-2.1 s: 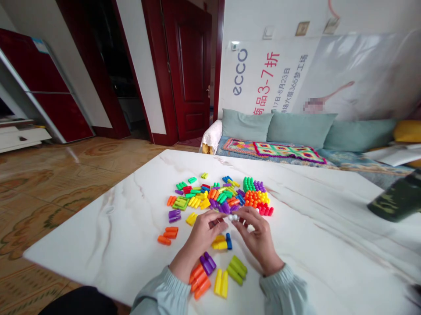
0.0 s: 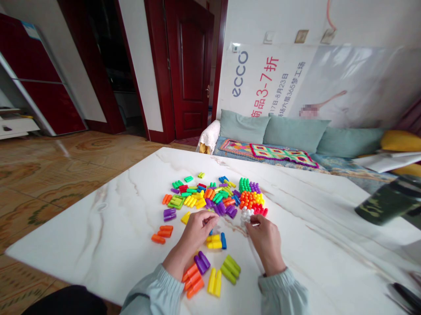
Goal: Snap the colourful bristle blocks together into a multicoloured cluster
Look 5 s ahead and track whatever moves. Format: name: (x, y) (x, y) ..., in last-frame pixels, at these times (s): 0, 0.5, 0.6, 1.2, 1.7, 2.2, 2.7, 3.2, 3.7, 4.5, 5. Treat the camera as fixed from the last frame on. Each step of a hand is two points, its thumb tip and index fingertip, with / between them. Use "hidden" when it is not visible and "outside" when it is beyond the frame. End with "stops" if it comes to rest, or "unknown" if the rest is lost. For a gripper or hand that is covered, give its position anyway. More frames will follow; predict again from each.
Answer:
blue three-prong block: (209, 229) (209, 229) (209, 229) (209, 229) (209, 229) (209, 229) (209, 229) (201, 223) (203, 229) (268, 217) (262, 219)
purple two-prong block: (202, 262) (202, 262) (202, 262) (202, 262) (202, 262) (199, 224) (203, 231) stops
orange bristle blocks: (193, 280) (193, 280) (193, 280) (193, 280) (198, 281) (193, 259) (188, 241) (192, 248) stops
left hand: (218, 218)/(221, 219) (218, 217)/(221, 218) (216, 215)/(218, 216) (198, 210)/(200, 208) (210, 313)/(215, 240) (194, 226)/(203, 219) (189, 216)/(197, 213) (193, 215)/(199, 216) (201, 222)/(205, 219) stops
right hand: (250, 223)/(249, 223) (251, 224)/(250, 223) (252, 223)/(252, 222) (225, 236)/(222, 233) (221, 236)/(221, 233) (219, 242)/(218, 234) (221, 232)/(221, 229) (215, 223)/(208, 212) (211, 226)/(208, 220) (278, 216)/(273, 210) (270, 217)/(264, 214)

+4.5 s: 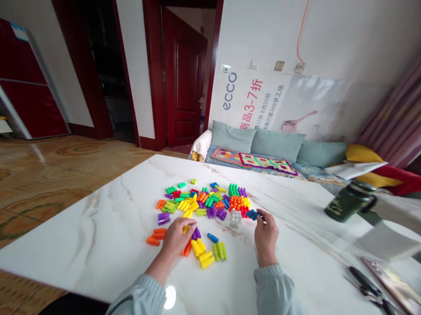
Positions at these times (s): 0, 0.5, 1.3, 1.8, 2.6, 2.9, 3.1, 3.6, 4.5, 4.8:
blue bristle block: (214, 186) (214, 186) (214, 186) (214, 186) (212, 186) (211, 186) (210, 187) (207, 183) (202, 226) (202, 226)
left hand: (194, 224)/(196, 223) (194, 224)/(197, 223) (193, 225)/(197, 223) (191, 224)/(195, 221) (217, 195)/(222, 188) (210, 196)/(214, 188) (208, 196)/(212, 187) (207, 188)/(211, 185) (204, 213)/(215, 208) (207, 209)/(216, 206)
right hand: (261, 215)/(257, 211) (254, 217)/(250, 215) (255, 214)/(252, 212) (208, 226)/(207, 231) stops

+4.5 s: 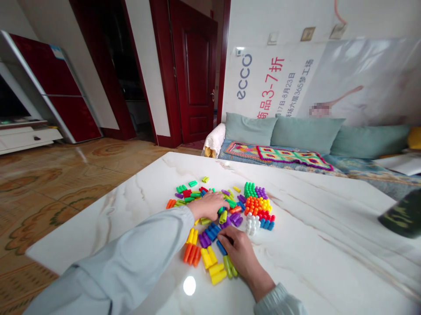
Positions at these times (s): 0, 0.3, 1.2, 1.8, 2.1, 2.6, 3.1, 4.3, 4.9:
blue bristle block: (212, 232) (212, 232) (212, 231) (209, 237) (216, 238) (227, 240) (233, 243) (252, 268) (268, 227)
left hand: (216, 216)/(228, 210) (219, 212)/(229, 209) (204, 217)/(202, 213) (205, 219)/(204, 214) stops
right hand: (221, 236)/(218, 240) (220, 235)/(218, 240) (221, 238)/(214, 232) (217, 229)/(212, 225) (217, 228)/(212, 226) (231, 239)/(231, 233) (234, 245)/(233, 238) (255, 275)/(250, 263) (279, 234)/(278, 229)

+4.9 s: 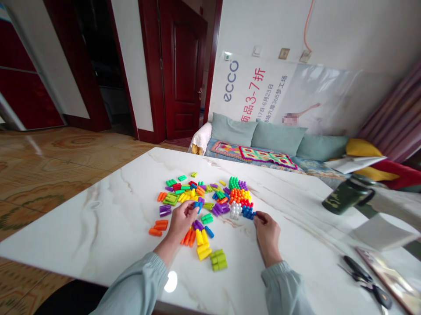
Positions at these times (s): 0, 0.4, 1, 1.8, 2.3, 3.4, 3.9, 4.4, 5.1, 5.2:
blue bristle block: (198, 206) (199, 205) (198, 207) (199, 214) (199, 214) hidden (201, 213) (205, 209) (221, 220) (221, 221)
small blue bristle block: hidden hidden hidden (193, 187) (195, 185) (202, 212) (199, 210) (200, 208) (210, 219) (211, 222)
left hand: (198, 208)/(197, 205) (198, 208)/(197, 205) (198, 208)/(198, 204) (185, 190)/(190, 185) (192, 189)/(197, 188) (205, 216)/(203, 210) (201, 221)/(203, 210) (205, 213)/(206, 207) (214, 221)/(218, 208) (215, 223)/(222, 212)
right hand: (256, 217)/(255, 213) (253, 215)/(254, 212) (248, 212)/(247, 209) (219, 224)/(216, 229) (219, 223)/(217, 229) (219, 223)/(218, 229) (219, 223)/(217, 229) (219, 223)/(217, 222) (223, 226)/(220, 223) (223, 227)/(220, 225)

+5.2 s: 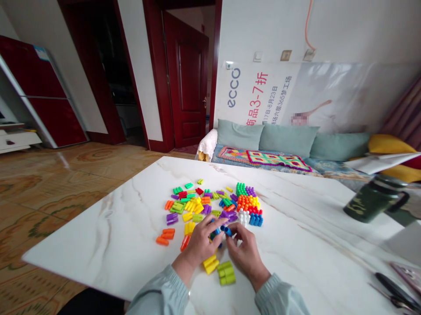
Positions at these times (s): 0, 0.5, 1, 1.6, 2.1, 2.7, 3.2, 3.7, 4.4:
blue bristle block: (226, 230) (228, 229) (257, 220) (256, 223) stops
small blue bristle block: (216, 231) (217, 231) (214, 225) (216, 228) (218, 232) (225, 230) (233, 228) (265, 224) (261, 224)
left hand: (221, 232)/(228, 220) (223, 233)/(227, 226) (219, 228)/(217, 223) (222, 230)/(222, 224) (219, 235)/(226, 220) (222, 238)/(226, 223) (225, 239)/(225, 224) (225, 235)/(224, 222) (220, 228)/(223, 220)
right hand: (229, 237)/(226, 234) (231, 232)/(230, 228) (261, 222)/(264, 219) (259, 224)/(258, 223) (229, 236)/(228, 228) (229, 238)/(227, 233) (238, 232)/(237, 227) (267, 229)/(268, 223) (265, 229)/(264, 222)

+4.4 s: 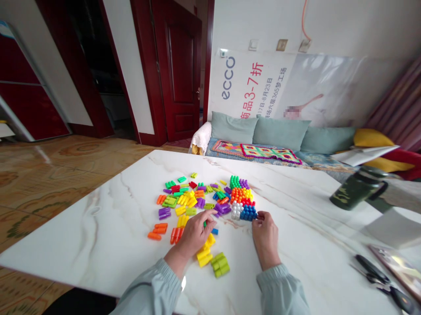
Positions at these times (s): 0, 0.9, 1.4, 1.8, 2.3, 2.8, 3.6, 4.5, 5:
yellow two-prong block: (205, 257) (205, 257) (205, 257) (205, 257) (205, 257) (214, 277) hidden hidden hidden
left hand: (213, 221)/(217, 213) (203, 217)/(207, 215) (224, 213)/(225, 198) (217, 209)/(222, 200) (196, 225)/(211, 221) (223, 289)/(218, 238) (201, 222)/(215, 219) (211, 232)/(214, 227) (211, 232)/(214, 226)
right hand: (258, 220)/(257, 213) (224, 230)/(221, 232) (226, 231)/(221, 233) (226, 230)/(221, 232) stops

